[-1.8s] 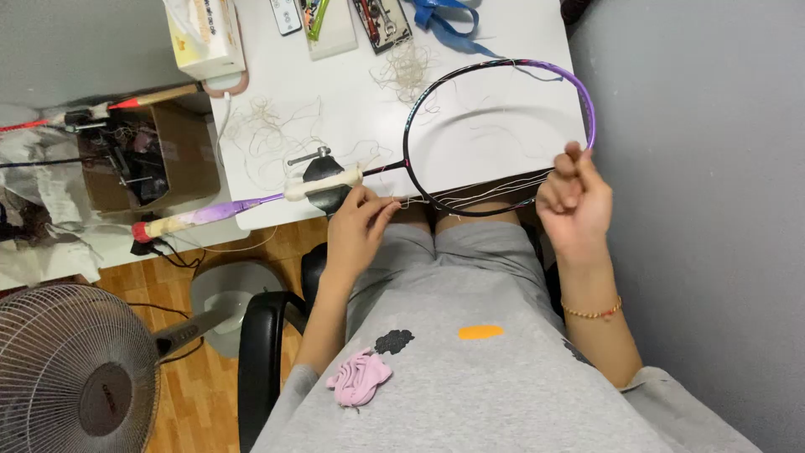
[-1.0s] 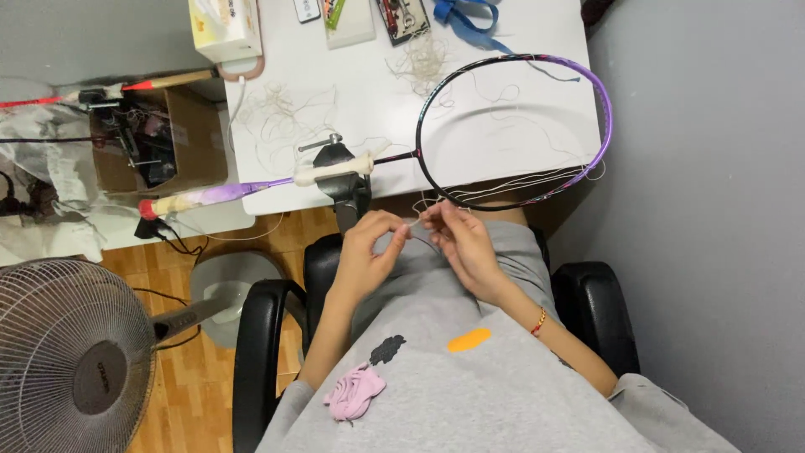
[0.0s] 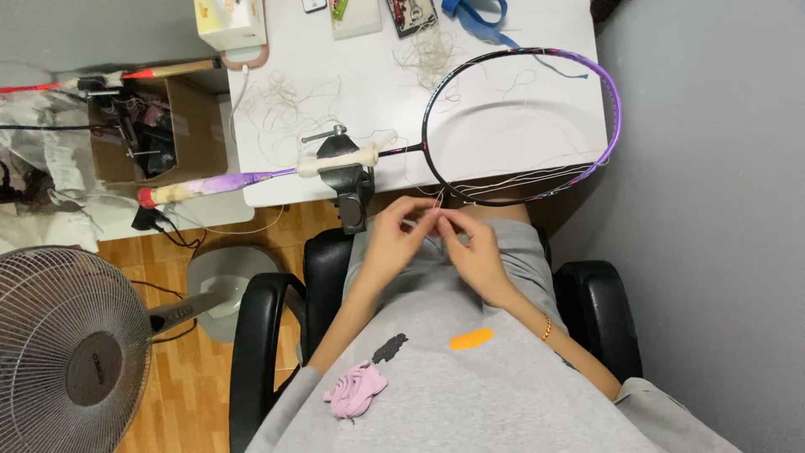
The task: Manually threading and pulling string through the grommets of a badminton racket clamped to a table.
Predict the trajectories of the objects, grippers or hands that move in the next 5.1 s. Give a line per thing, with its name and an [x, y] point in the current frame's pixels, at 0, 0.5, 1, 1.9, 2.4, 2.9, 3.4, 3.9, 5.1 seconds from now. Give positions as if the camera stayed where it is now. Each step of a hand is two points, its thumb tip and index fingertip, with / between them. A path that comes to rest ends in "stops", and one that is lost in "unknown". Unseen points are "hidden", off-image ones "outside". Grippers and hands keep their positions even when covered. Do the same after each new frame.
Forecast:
white racket string: [438, 206] [432, 207] [436, 208] [432, 193] [511, 192] [529, 192] [546, 161] [545, 161] [587, 124]
left hand: [436, 215]/[434, 205] [425, 213]/[428, 211] [393, 191]/[396, 199] [358, 170]/[371, 176] [405, 210]/[404, 214] [388, 190]/[380, 182] [566, 179]/[579, 137] [511, 66]/[540, 58] [514, 25]/[534, 29]
right hand: [439, 221]/[434, 213] [441, 211]/[436, 217] [477, 212]/[485, 203] [479, 246]/[479, 239] [565, 148]/[585, 139] [662, 76]/[642, 95] [563, 132]/[547, 132] [576, 181]/[579, 164] [684, 142]/[680, 142]

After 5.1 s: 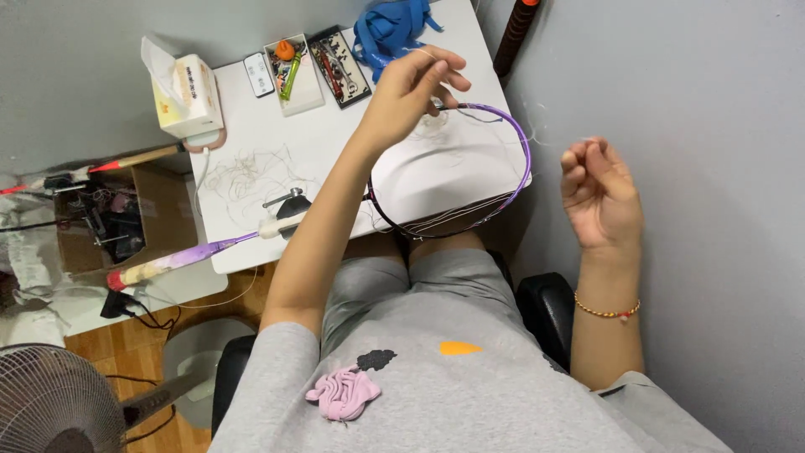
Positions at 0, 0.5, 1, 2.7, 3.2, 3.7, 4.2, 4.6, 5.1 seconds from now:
white racket string: [516, 138] [469, 134] [476, 123] [476, 126] [477, 123] [483, 119] [480, 118] [490, 125] [483, 118]
left hand: [440, 64]/[458, 66] [447, 105]/[438, 119] [447, 13]/[453, 14] unknown
right hand: [596, 144]/[592, 144] outside [520, 23]/[526, 12] [513, 150]/[506, 158] [512, 135]/[521, 106] [568, 92]/[547, 118] [563, 134]/[556, 151] [516, 127]/[519, 105] [573, 142]/[567, 162]

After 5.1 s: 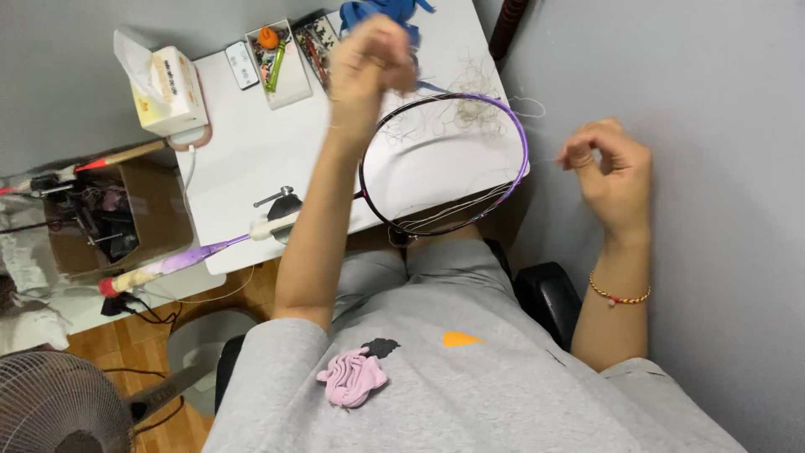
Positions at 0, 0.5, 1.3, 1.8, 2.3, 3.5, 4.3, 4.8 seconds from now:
white racket string: [478, 113] [484, 117] [421, 223] [414, 223] [420, 218] [418, 219] [427, 214] [329, 243]
left hand: [387, 45]/[396, 60] outside [402, 225]/[404, 234] [404, 225]/[407, 228] [410, 230]/[413, 234] [368, 232]/[381, 240] [374, 230]/[395, 232] [135, 261]/[125, 227]
right hand: [570, 136]/[564, 156] [651, 125]/[662, 157] [426, 215]/[425, 209] [410, 213]/[413, 211] [425, 210]/[423, 207] [433, 200]/[433, 196] [365, 314]/[350, 313] [369, 215]/[357, 218]

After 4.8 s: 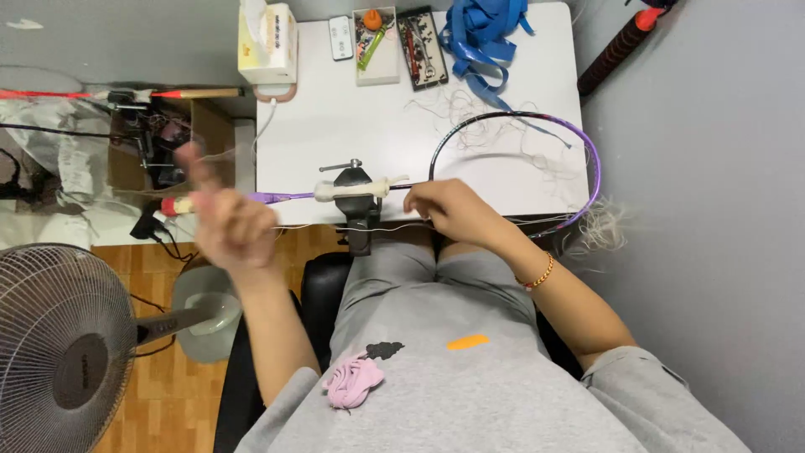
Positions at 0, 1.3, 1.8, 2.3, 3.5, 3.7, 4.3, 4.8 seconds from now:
white racket string: [377, 228] [412, 137] [421, 142] [438, 153] [440, 167] [424, 152] stops
left hand: [195, 196]/[195, 161] [307, 152]/[333, 130] [433, 193]/[439, 190] [417, 193]/[423, 196] [415, 180]/[428, 166] [325, 141]/[339, 162] [304, 140]/[327, 158] [428, 202]/[449, 188]
right hand: [420, 211]/[407, 211] [383, 68]/[380, 85] [386, 28]/[375, 39] [395, 67]/[392, 52] [431, 99]/[440, 106] [409, 157]/[394, 139] [399, 151]/[410, 91] [420, 33]/[405, 62]

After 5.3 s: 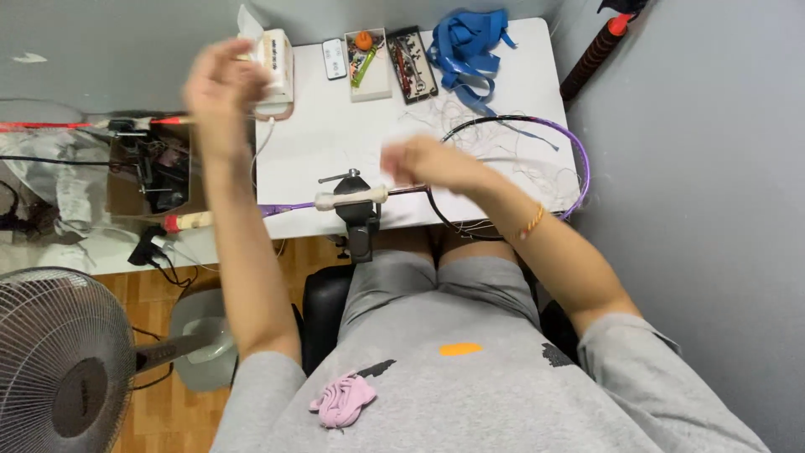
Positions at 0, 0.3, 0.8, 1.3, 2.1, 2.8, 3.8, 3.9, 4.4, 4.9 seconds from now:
white racket string: [402, 145] [418, 149] [400, 139] [406, 141] [404, 145] [398, 149] [421, 154] [415, 158] [398, 157] [408, 148]
left hand: [246, 77]/[249, 50] [424, 209]/[426, 183] [317, 123]/[317, 70] [175, 66]/[210, 71] [338, 152]/[367, 125] [332, 170]/[367, 130] [433, 224]/[440, 187] [423, 215]/[437, 200] [272, 92]/[299, 99] [200, 74]/[221, 100]
right hand: [392, 162]/[396, 182] [399, 12]/[390, 33] [424, 138]/[424, 146] [407, 229]/[412, 238] [420, 143]/[427, 138] [414, 145]/[423, 160] [476, 25]/[454, 59] [458, 44]/[433, 78] [429, 167]/[433, 174] [410, 211]/[404, 208]

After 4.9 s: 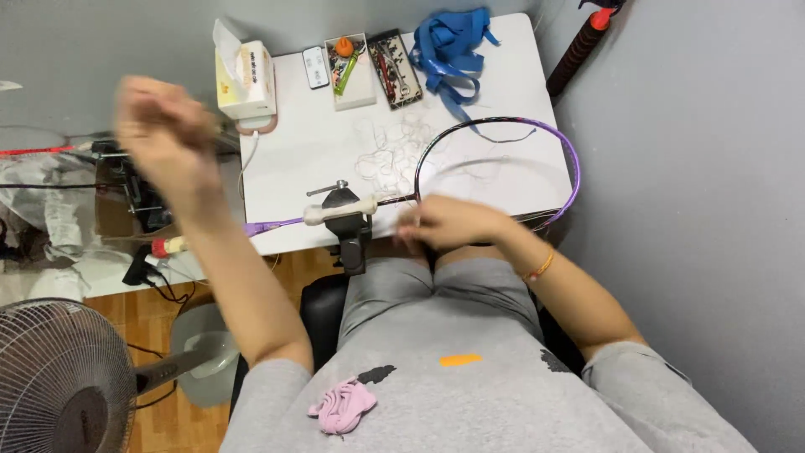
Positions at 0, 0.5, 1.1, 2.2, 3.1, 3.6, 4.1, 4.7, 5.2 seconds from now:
white racket string: [390, 154] [401, 152] [397, 142] [392, 140] [392, 142] [388, 140] [486, 233] [554, 228] [544, 230]
left hand: [169, 94]/[194, 119] [389, 197]/[398, 204] [393, 179]/[407, 145] [194, 63]/[230, 77] [417, 203]/[415, 219] [449, 188]/[445, 170] [417, 124]/[417, 127] [432, 197]/[438, 188] [496, 227]/[496, 243]
right hand: [397, 217]/[391, 215] [405, 51]/[382, 71] [412, 50]/[413, 79] [365, 239]/[365, 238] [579, 206]/[582, 202] [559, 224]/[551, 222] [555, 222]/[544, 217] [633, 265]/[620, 284] [512, 275]/[490, 251]

